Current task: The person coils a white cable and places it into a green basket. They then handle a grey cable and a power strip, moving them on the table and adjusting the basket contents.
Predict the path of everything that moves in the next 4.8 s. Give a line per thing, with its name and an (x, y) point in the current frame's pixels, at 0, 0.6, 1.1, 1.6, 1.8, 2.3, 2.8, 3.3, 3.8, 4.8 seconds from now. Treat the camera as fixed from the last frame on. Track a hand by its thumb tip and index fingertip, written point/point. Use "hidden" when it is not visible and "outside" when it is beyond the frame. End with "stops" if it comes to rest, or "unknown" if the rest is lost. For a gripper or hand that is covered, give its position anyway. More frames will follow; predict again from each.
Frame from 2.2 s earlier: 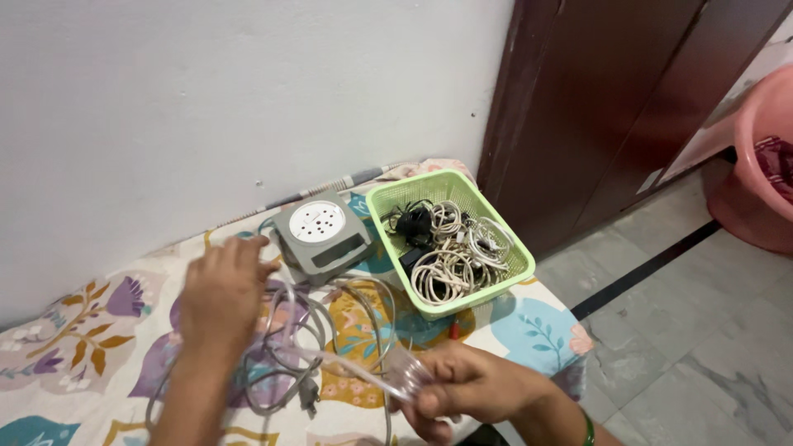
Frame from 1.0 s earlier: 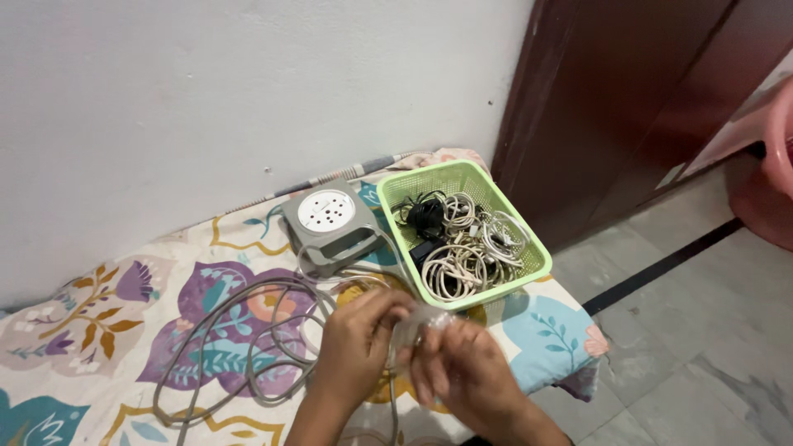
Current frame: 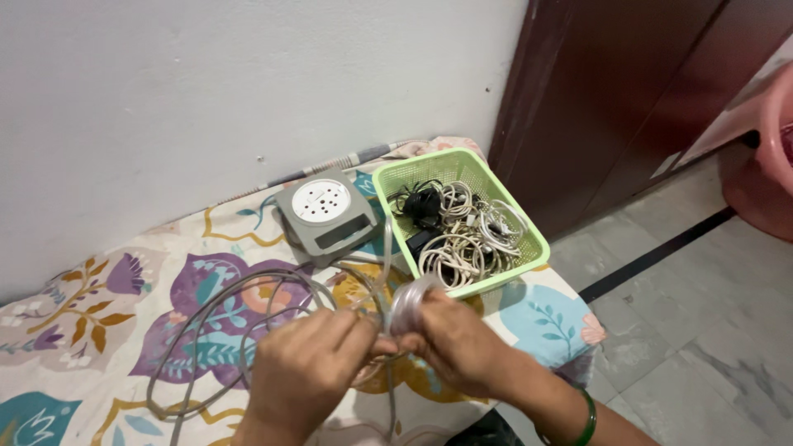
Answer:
translucent white cable: (413, 305) (495, 304) (577, 263) (453, 265) (392, 296) (406, 295) (449, 284) (431, 274) (384, 305) (471, 255)
left hand: (396, 340)/(361, 333) (338, 290)/(336, 279) (263, 298)/(249, 284) (240, 274)/(209, 258) (353, 275)/(359, 247) (382, 295)/(386, 288) (393, 332)/(388, 321) (375, 335)/(367, 324) (336, 320)/(335, 309) (278, 293)/(273, 284)
right hand: (399, 342)/(412, 336) (553, 285)/(511, 333) (650, 248)/(607, 278) (478, 262)/(455, 284) (402, 303)/(383, 330) (435, 289)/(406, 318) (445, 299)/(424, 287) (396, 293)/(395, 280) (367, 349)/(366, 320) (503, 273)/(486, 287)

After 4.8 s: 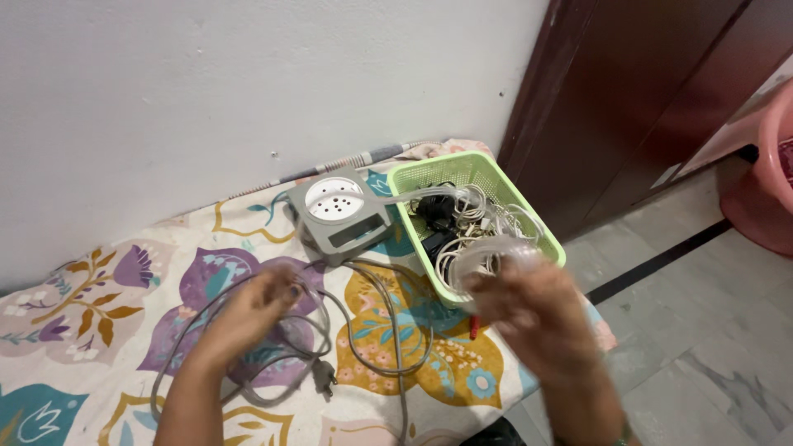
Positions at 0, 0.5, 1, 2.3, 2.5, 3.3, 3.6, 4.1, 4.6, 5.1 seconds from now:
translucent white cable: (493, 258) (530, 229) (393, 287) (484, 262) (469, 256) (430, 323) (503, 241) (410, 296) (433, 329) (476, 283)
left hand: (288, 289)/(282, 278) (152, 283)/(179, 285) (372, 245)/(392, 237) (406, 294)/(405, 291) (404, 301)/(382, 295) (412, 282)/(401, 271) (405, 318)/(394, 304) (364, 321)/(366, 308) (396, 289)/(401, 278) (411, 339)/(401, 337)
right hand: (526, 277)/(508, 290) (557, 234)/(537, 241) (393, 307)/(382, 314) (436, 272)/(445, 253) (428, 273)/(435, 261) (487, 326)/(442, 336) (479, 273)/(469, 245) (396, 343)/(410, 322) (506, 324)/(452, 332) (443, 319)/(444, 288)

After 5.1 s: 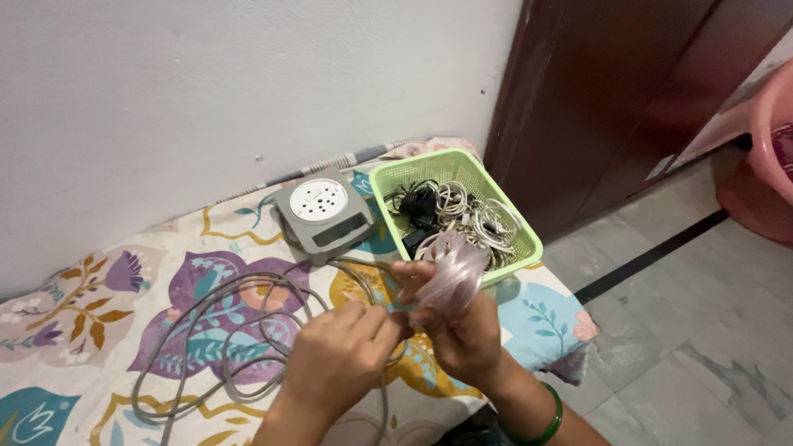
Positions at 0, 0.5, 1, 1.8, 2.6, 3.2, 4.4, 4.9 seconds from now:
translucent white cable: (452, 275) (396, 309) (373, 309) (362, 308) (401, 301) (395, 307) (438, 195) (423, 217)
left hand: (393, 332)/(383, 330) (367, 334)/(364, 307) (379, 320)/(375, 283) (354, 316)/(338, 279) (386, 314)/(384, 277) (394, 318)/(382, 286) (385, 202)/(373, 177) (419, 238)/(413, 189)
right hand: (420, 310)/(420, 281) (387, 361)/(388, 331) (410, 328)/(383, 331) (391, 300)/(366, 267) (412, 310)/(398, 287) (415, 303)/(405, 281) (449, 186)/(444, 176) (435, 211)/(442, 206)

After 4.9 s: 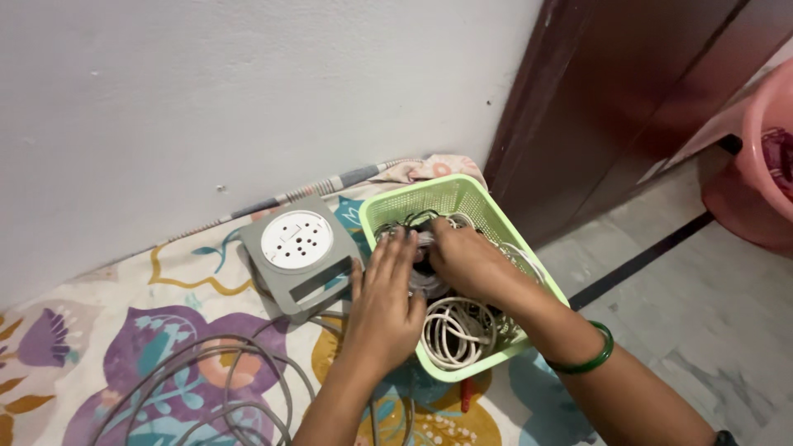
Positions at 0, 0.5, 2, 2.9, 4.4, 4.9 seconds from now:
black charger with wrapped cord: (412, 224) (412, 224) (412, 224) (412, 224) (417, 198) (414, 236)
left hand: (417, 290)/(411, 229) (414, 289)/(400, 241) (415, 280)/(395, 235) (412, 267)/(413, 241) (402, 274)/(413, 266) (403, 267)/(399, 248)
right hand: (436, 252)/(444, 242) (424, 238)/(433, 232) (436, 245)/(428, 210) (441, 271)/(429, 226) (429, 216)/(416, 181) (426, 239)/(424, 218)

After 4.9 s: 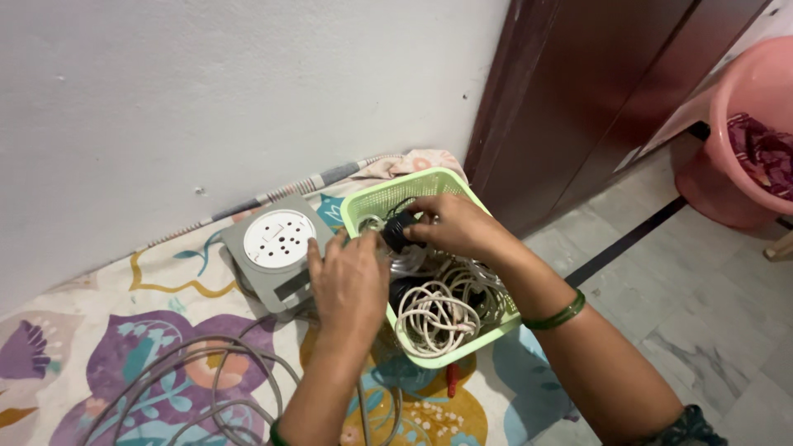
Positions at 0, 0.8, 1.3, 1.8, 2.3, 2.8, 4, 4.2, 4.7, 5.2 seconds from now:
translucent white cable: (404, 255) (402, 251) (406, 256) (398, 248) (389, 236) (390, 248) stops
black charger with wrapped cord: (399, 230) (401, 228) (407, 231) (403, 229) (405, 239) (401, 250) (401, 247) (396, 248) (406, 254) (406, 264)
left hand: (386, 260)/(382, 242) (393, 259)/(373, 220) (369, 244)/(378, 195) (369, 233)/(367, 191) (367, 250)/(359, 211) (364, 260)/(366, 235) (392, 274)/(371, 248) (384, 273)/(367, 252) (397, 277)/(378, 239) (361, 259)/(368, 229)
right hand: (408, 232)/(406, 212) (401, 227)/(394, 202) (413, 236)/(399, 210) (410, 241)/(407, 202) (419, 250)/(405, 217) (409, 241)/(404, 224) (415, 252)/(415, 243) (413, 257)/(418, 248) (430, 255)/(426, 228) (415, 260)/(400, 234)

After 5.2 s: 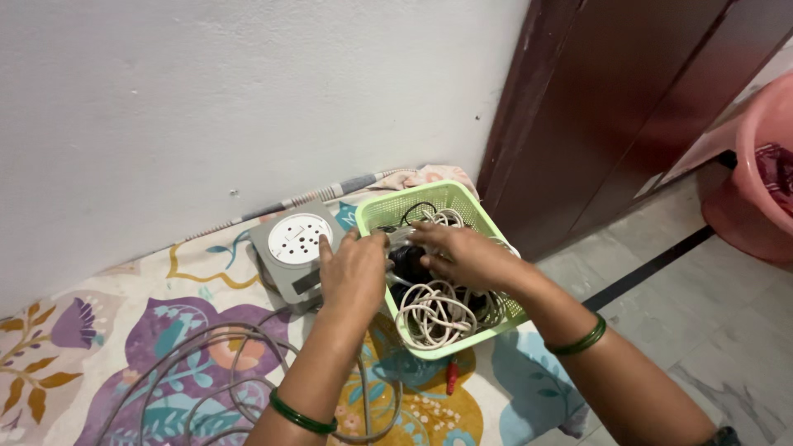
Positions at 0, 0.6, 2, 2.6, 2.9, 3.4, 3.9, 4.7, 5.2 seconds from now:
translucent white cable: (399, 247) (391, 247) (411, 248) (412, 242) (405, 244) (411, 235) (417, 242) (409, 245) (403, 238)
black charger with wrapped cord: (410, 263) (400, 274) (412, 272) (412, 272) (412, 272) (412, 272) (412, 272) (412, 272) (395, 247)
thin white cable bundle: (500, 255) (500, 255) (471, 255) (493, 264) (484, 271) (472, 272) (477, 259) (486, 281) (486, 281)
left hand: (370, 261)/(378, 234) (366, 253)/(378, 233) (400, 271)/(391, 237) (461, 281)/(482, 252) (465, 287)/(469, 278) (447, 274)/(459, 263) (411, 261)/(408, 237) (395, 275)/(391, 242) (383, 244)/(388, 238)
right hand: (420, 263)/(407, 239) (408, 289)/(384, 259) (491, 204)/(472, 200) (554, 182)/(541, 175) (506, 298)/(487, 278) (492, 313)/(489, 307) (499, 299)/(499, 289) (414, 226)/(418, 197) (411, 246)/(398, 197)

